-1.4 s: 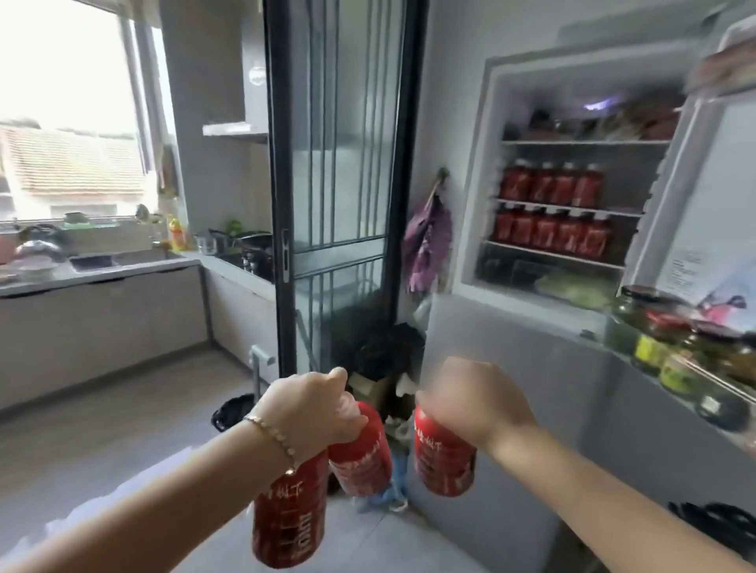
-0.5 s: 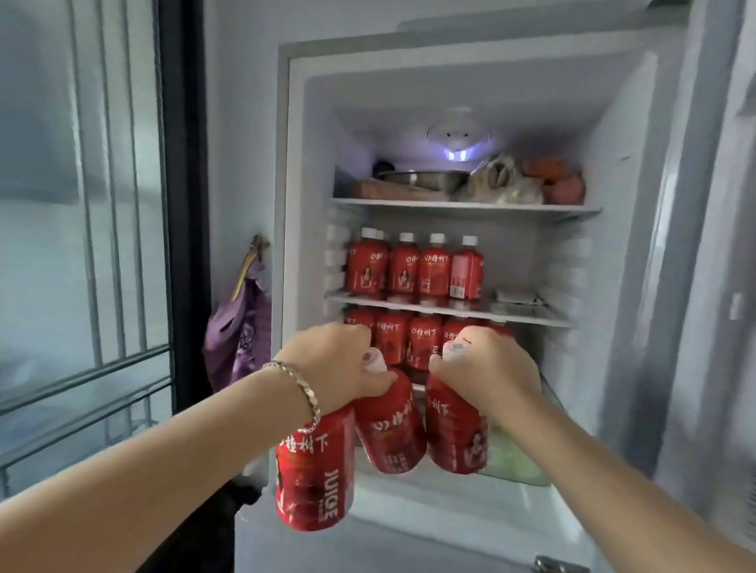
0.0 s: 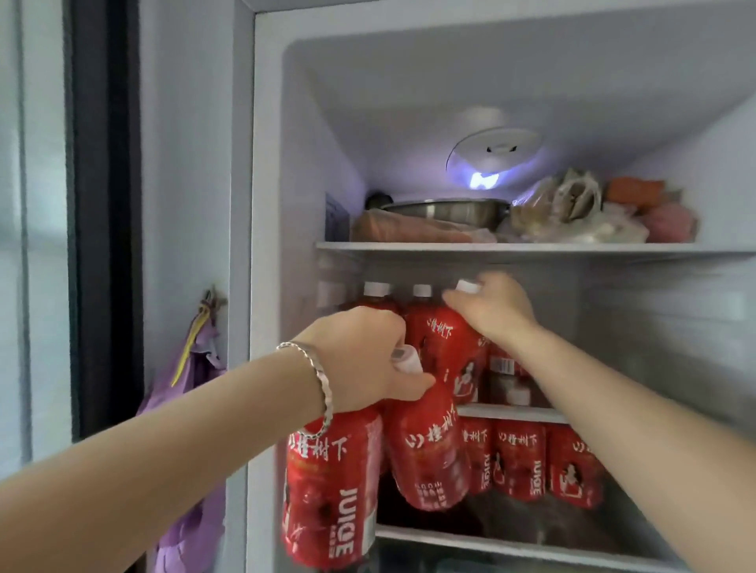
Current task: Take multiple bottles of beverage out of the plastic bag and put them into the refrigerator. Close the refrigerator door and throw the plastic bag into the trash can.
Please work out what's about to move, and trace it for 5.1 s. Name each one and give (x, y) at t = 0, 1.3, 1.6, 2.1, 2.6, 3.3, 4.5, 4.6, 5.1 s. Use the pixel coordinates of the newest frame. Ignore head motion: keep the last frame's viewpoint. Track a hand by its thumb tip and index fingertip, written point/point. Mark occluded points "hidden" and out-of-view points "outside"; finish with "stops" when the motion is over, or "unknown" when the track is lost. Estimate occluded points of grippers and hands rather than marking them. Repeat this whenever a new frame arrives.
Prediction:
red juice bottle with white cap: (452, 348) hidden (427, 346) (432, 339) (423, 334) (431, 341) stops
red juice bottle with white cap: (425, 439) (540, 340) (542, 356) (525, 341) stops
red juice bottle with white cap: (332, 473) (458, 354) (474, 361) (471, 345) (466, 339) (479, 341) stops
left hand: (439, 369)/(394, 358) (542, 262)/(486, 263) (524, 262)/(504, 271) (436, 304)/(422, 272) (441, 332)/(400, 286) (483, 442)/(474, 469) unknown
right hand: (442, 285)/(461, 287) (499, 318)/(542, 266) (502, 329)/(521, 302) (451, 357)/(499, 300) (442, 352)/(498, 301) (551, 486)/(569, 515) unknown

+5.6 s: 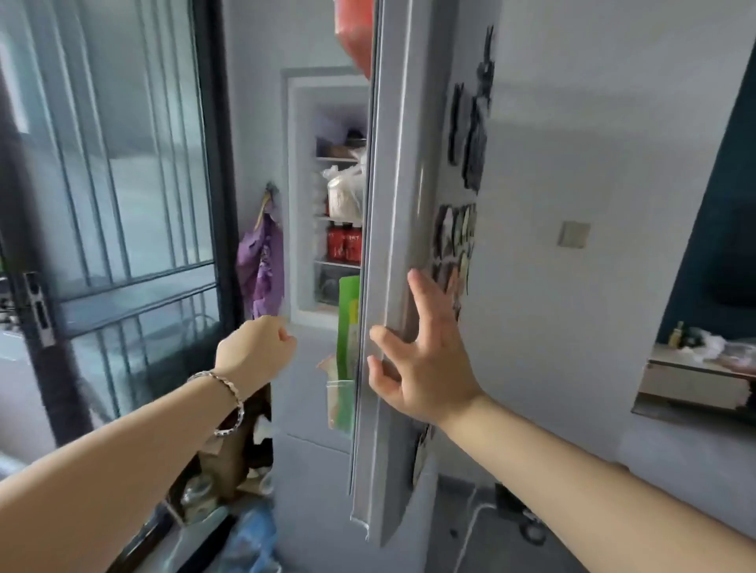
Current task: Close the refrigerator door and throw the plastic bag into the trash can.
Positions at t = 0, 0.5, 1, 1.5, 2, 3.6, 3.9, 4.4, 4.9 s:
gray refrigerator door with magnets: (408, 242) (325, 212) (321, 210) (327, 210) (304, 215) hidden hidden hidden hidden
left hand: (281, 335)/(281, 349) (173, 296)/(178, 307) (198, 275)/(200, 281) (222, 260)/(221, 266) (177, 278)/(174, 284) unknown
right hand: (373, 350)/(380, 329) (231, 296)/(237, 278) (253, 273)/(263, 243) (277, 259)/(284, 233) (203, 277)/(211, 280) unknown

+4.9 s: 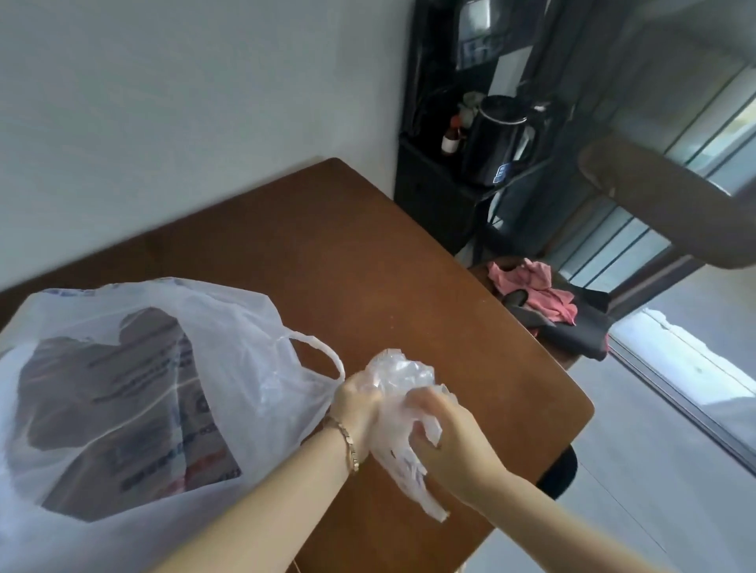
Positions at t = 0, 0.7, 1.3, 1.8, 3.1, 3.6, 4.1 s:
small clear plastic bag: (402, 413) (523, 387) (671, 413) (613, 439) hidden hidden hidden
large white plastic bag with red logo: (148, 419) (148, 419) hidden hidden (164, 434) (272, 393) (358, 409)
left hand: (377, 390)/(376, 382) (502, 420)/(525, 383) (643, 378)/(643, 379) (589, 358)/(602, 363) (150, 375)/(113, 326) (161, 380)/(164, 399) (333, 374)/(325, 395)
right hand: (407, 422)/(393, 405) (522, 368)/(523, 366) (646, 392)/(650, 405) (605, 431)/(621, 441) (242, 404)/(309, 349) (289, 370)/(279, 382) (394, 444)/(429, 288)

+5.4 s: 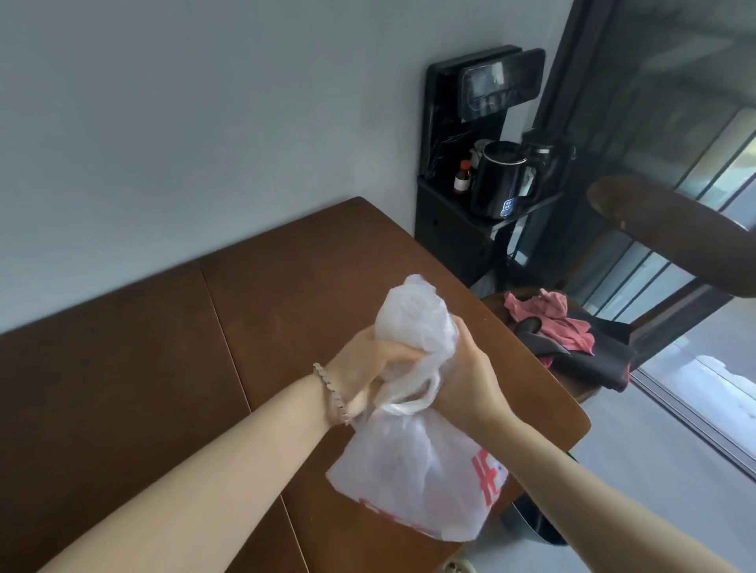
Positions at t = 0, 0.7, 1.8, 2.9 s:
large white plastic bag with red logo: (416, 413) (413, 405) (702, 439) (605, 478)
left hand: (438, 349)/(443, 339) (431, 363)/(425, 353) (666, 416)/(652, 408) (619, 431)/(621, 441)
right hand: (397, 365)/(417, 324) (390, 411)/(408, 412) (689, 468)/(692, 440) (631, 470)/(634, 475)

